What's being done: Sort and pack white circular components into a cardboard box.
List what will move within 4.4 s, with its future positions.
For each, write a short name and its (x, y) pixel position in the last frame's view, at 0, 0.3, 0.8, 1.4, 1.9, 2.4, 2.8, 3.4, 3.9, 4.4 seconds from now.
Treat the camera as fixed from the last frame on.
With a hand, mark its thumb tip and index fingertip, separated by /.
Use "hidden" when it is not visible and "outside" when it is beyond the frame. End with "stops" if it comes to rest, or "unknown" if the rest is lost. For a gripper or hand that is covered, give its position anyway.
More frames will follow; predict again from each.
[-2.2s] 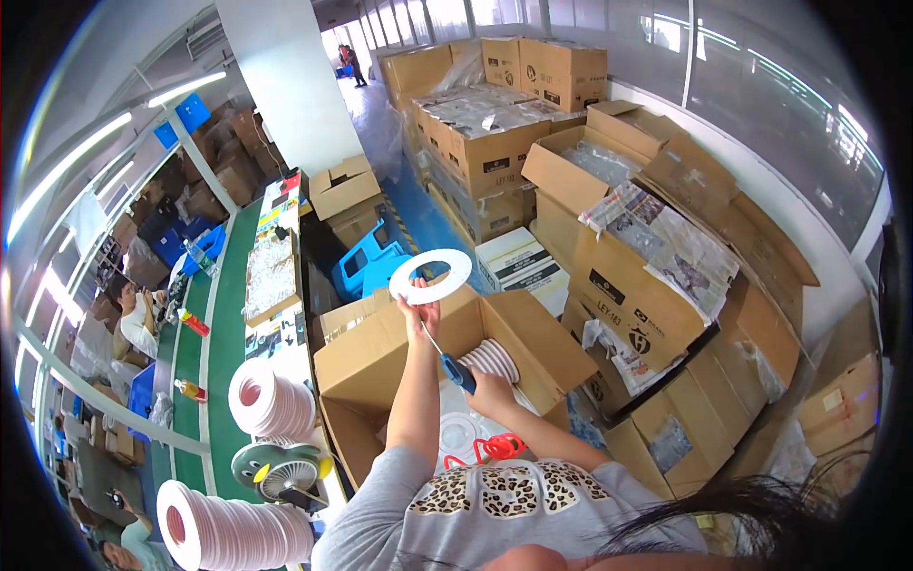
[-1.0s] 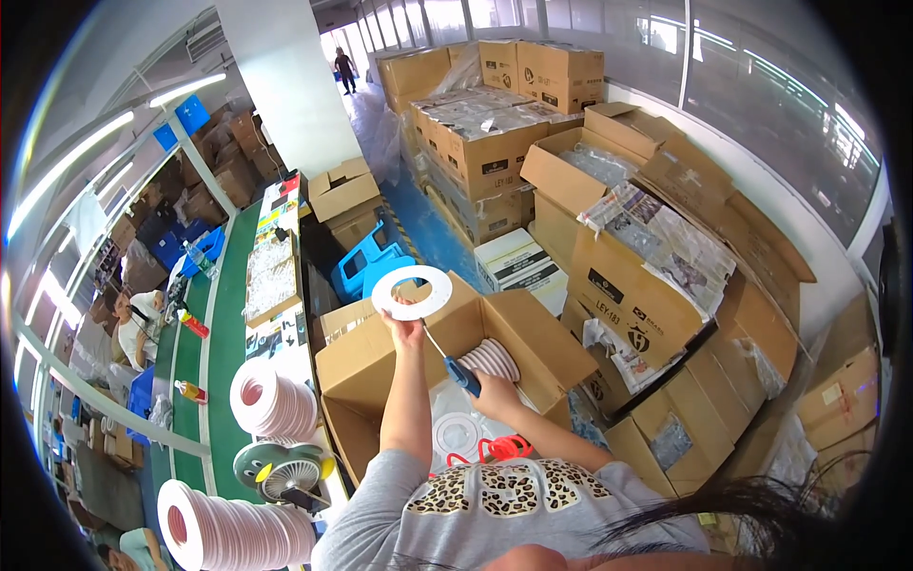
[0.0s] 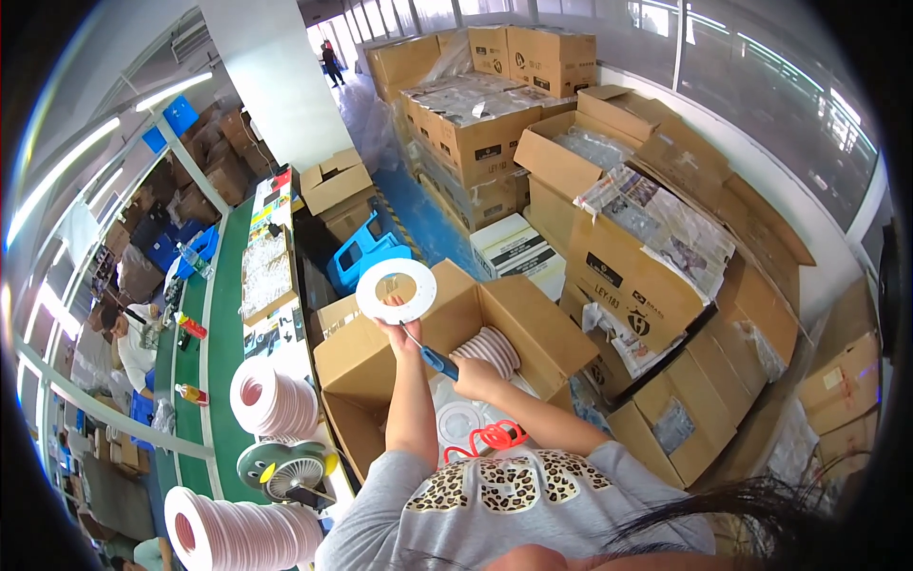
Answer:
blue air blow gun with red coiled hose: (438, 363) (444, 362) (454, 343) (437, 391) (443, 386) (436, 389) (437, 386) (497, 361) (502, 362) (528, 374)
white plastic ring: (397, 291) (388, 293) (387, 300) (384, 301) (378, 306) (397, 307) (390, 312) (229, 393) (252, 391) (252, 391)
left hand: (372, 316)/(384, 298) (365, 319)/(374, 301) (362, 327)/(372, 308) (362, 331)/(373, 314) (361, 333)/(370, 322) (361, 339)/(379, 316) (356, 343)/(372, 320) (222, 399)/(229, 389) (264, 400)/(272, 406) (398, 391)/(406, 393)
right hand: (458, 379)/(455, 367) (463, 377)/(462, 369) (467, 359)/(470, 354) (460, 404)/(454, 393) (465, 401)/(462, 390) (459, 403)/(454, 392) (457, 402)/(451, 388) (498, 384)/(491, 367) (497, 385)/(491, 370) (524, 393)/(522, 377)

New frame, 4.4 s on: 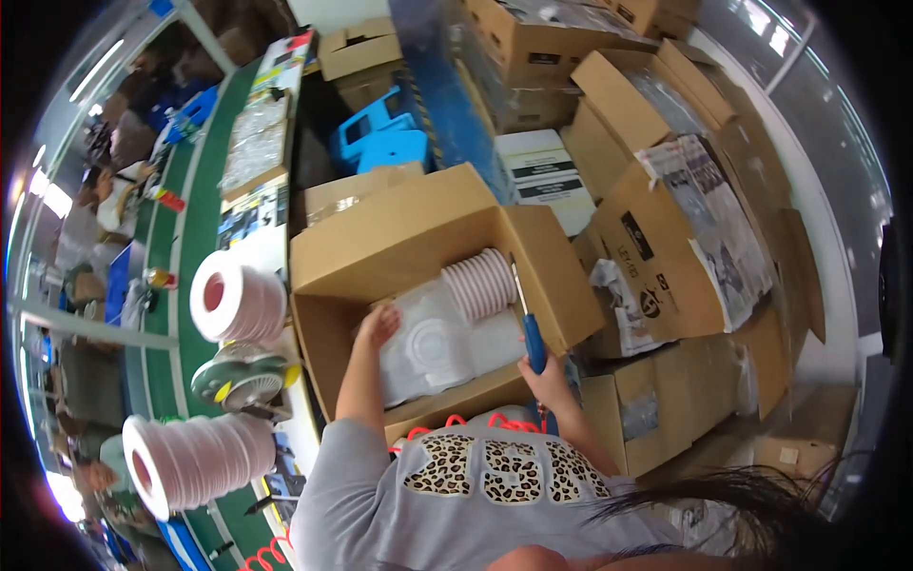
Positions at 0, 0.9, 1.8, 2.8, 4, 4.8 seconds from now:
blue air blow gun with red coiled hose: (534, 343) (554, 350) (468, 329) (449, 332) (428, 305) (445, 327)
white plastic ring: (455, 294) (462, 294) (391, 252) (366, 233) (435, 279) (393, 257)
left hand: (382, 303)/(391, 305) (436, 305)/(443, 307) (355, 256)/(374, 240) (389, 261)/(382, 235) (418, 311)/(430, 288) (400, 294)/(397, 269)
right hand: (523, 362)/(526, 343) (545, 369)/(547, 348) (476, 354)/(480, 341) (464, 355)/(463, 339) (447, 327)/(443, 316) (457, 355)/(446, 343)

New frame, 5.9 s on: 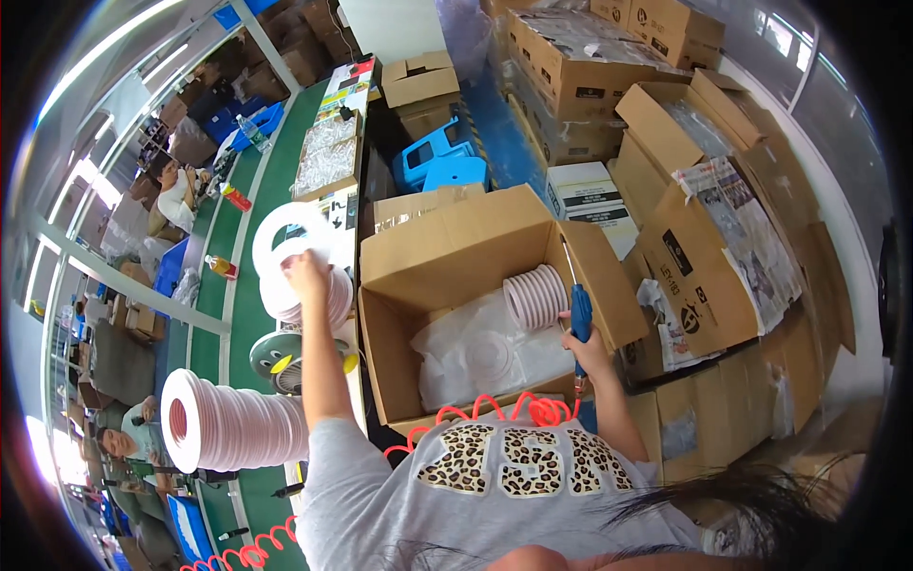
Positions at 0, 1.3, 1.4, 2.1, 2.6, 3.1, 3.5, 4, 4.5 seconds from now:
blue air blow gun with red coiled hose: (581, 313) (599, 389) (599, 389) (575, 339) (559, 290) (580, 291) (587, 298) (614, 305) (599, 300)
white plastic ring: (290, 238) (281, 270) stops
white plastic ring: (485, 354) (486, 350) (488, 350) (501, 288) (530, 192) (561, 200) (585, 198) (614, 199) (598, 191)
left hand: (332, 268)/(314, 254) (481, 378)/(481, 372) (481, 378)/(482, 372) (495, 337)/(494, 317) (532, 226)/(525, 208) (563, 223)/(551, 208) (579, 182)/(576, 189) (593, 173)/(598, 180) (561, 164)/(578, 171)
right hand: (563, 338)/(562, 319) (586, 396)/(590, 380) (587, 397)/(590, 381) (568, 356)/(570, 340) (565, 313)/(569, 303) (584, 318)/(587, 305) (587, 324)/(592, 310) (605, 331)/(613, 320) (595, 323)/(600, 314)

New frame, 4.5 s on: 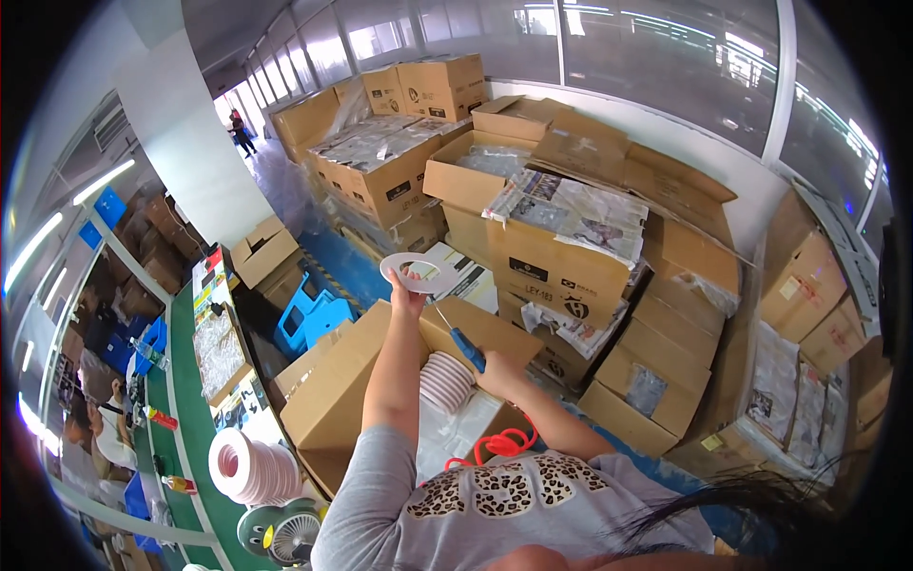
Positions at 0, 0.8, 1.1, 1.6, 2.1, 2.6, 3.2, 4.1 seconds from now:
blue air blow gun with red coiled hose: (468, 350) (471, 330) (465, 323) (464, 348) (441, 368) (448, 373) (439, 368) (447, 380)
white plastic ring: (419, 273) (400, 284) (403, 295) (386, 297) (386, 296) (385, 295) (391, 302) (331, 344)
left hand: (387, 270)/(405, 266) (373, 291)/(389, 284) (370, 307)/(388, 296) (354, 316)/(372, 302) (355, 318)/(372, 303) (353, 321)/(371, 305) (348, 330)/(373, 311) (310, 374)/(321, 358)
right hand: (476, 368)/(477, 358) (479, 349)/(476, 343) (474, 343)/(471, 335) (476, 365)/(475, 356) (455, 385)/(455, 374) (461, 389)/(459, 379) (445, 387)/(443, 370) (452, 399)/(448, 382)

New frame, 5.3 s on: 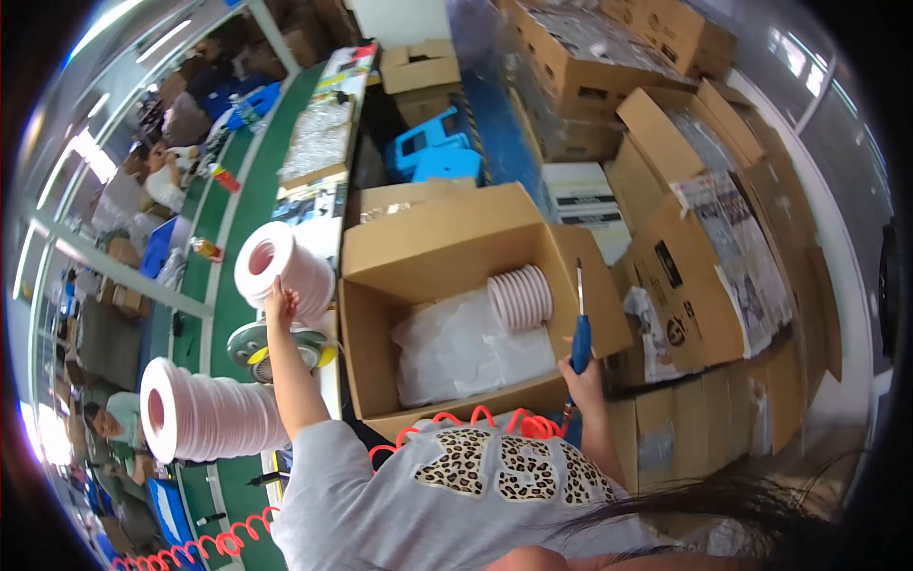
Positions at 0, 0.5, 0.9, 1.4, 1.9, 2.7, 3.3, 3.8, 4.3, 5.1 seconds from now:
blue air blow gun with red coiled hose: (581, 343) (607, 386) (626, 385) (610, 355) (571, 346) (590, 334) (570, 319) (558, 289) (583, 266) (551, 322)
white plastic ring: (498, 304) (498, 304) (498, 308) (497, 308) (585, 204) (573, 203) (578, 220) (579, 233) (570, 245) (550, 224)
left hand: (278, 274)/(293, 289) (489, 331)/(484, 331) (499, 319)/(485, 318) (463, 309)/(471, 310) (533, 219)/(553, 206) (525, 209)/(546, 200) (528, 220)/(552, 213) (528, 233)/(551, 226) (521, 242)/(545, 236) (501, 228)/(525, 218)
right hand: (561, 362)/(567, 342) (591, 397)/(597, 378) (614, 397)/(619, 381) (601, 369)/(605, 352) (573, 365)/(577, 347) (590, 355)/(598, 340) (577, 346)/(580, 332) (567, 314)/(567, 307) (579, 282)/(582, 278) (561, 349)/(563, 337)

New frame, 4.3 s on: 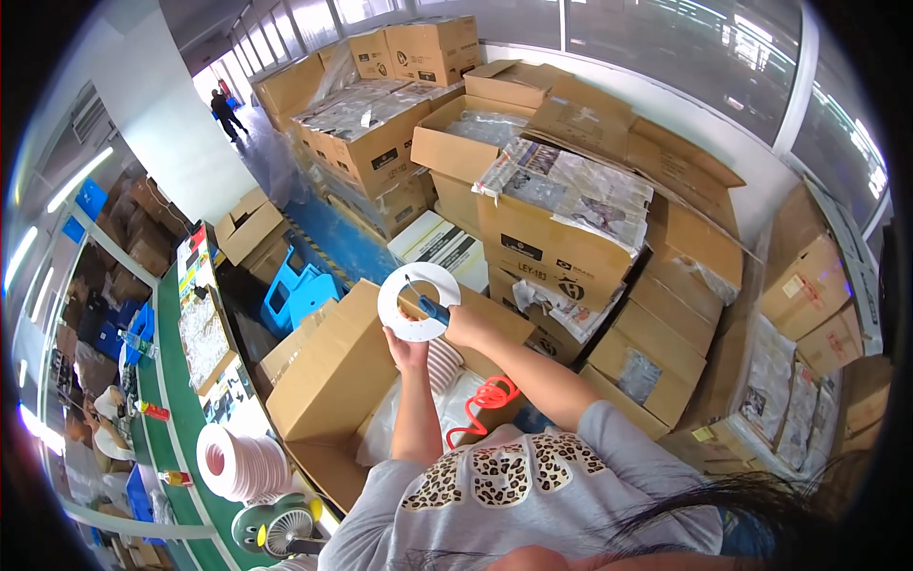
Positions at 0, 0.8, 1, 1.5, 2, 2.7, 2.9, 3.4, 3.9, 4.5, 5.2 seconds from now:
blue air blow gun with red coiled hose: (434, 310) (442, 368) (454, 372) (448, 373) (499, 338) (499, 336) (500, 337) (528, 359) (544, 377) (472, 382) (463, 382)
white plastic ring: (418, 301) (394, 297) (390, 298) (383, 297) (260, 358) (217, 459) stops
white plastic ring: hidden hidden hidden hidden hidden hidden (413, 377) (413, 377) (414, 379) (391, 354) (403, 308)
left hand: (383, 326)/(398, 308) (365, 325)/(377, 305) (361, 328)/(372, 307) (356, 330)/(368, 308) (259, 390)/(260, 372) (231, 469)/(239, 461) (235, 471)/(252, 469) (405, 398)/(408, 399) (421, 387)/(420, 387) (401, 363)/(404, 362) (387, 315)/(398, 309)
right hand: (439, 324)/(442, 319) (464, 382)/(461, 372) (474, 385)/(471, 374) (469, 387)/(465, 374) (497, 360)/(489, 343) (495, 360)/(487, 344) (496, 360)/(489, 343) (521, 381)/(517, 361) (535, 396)/(533, 378) (483, 395)/(482, 386) (477, 393)/(474, 380)

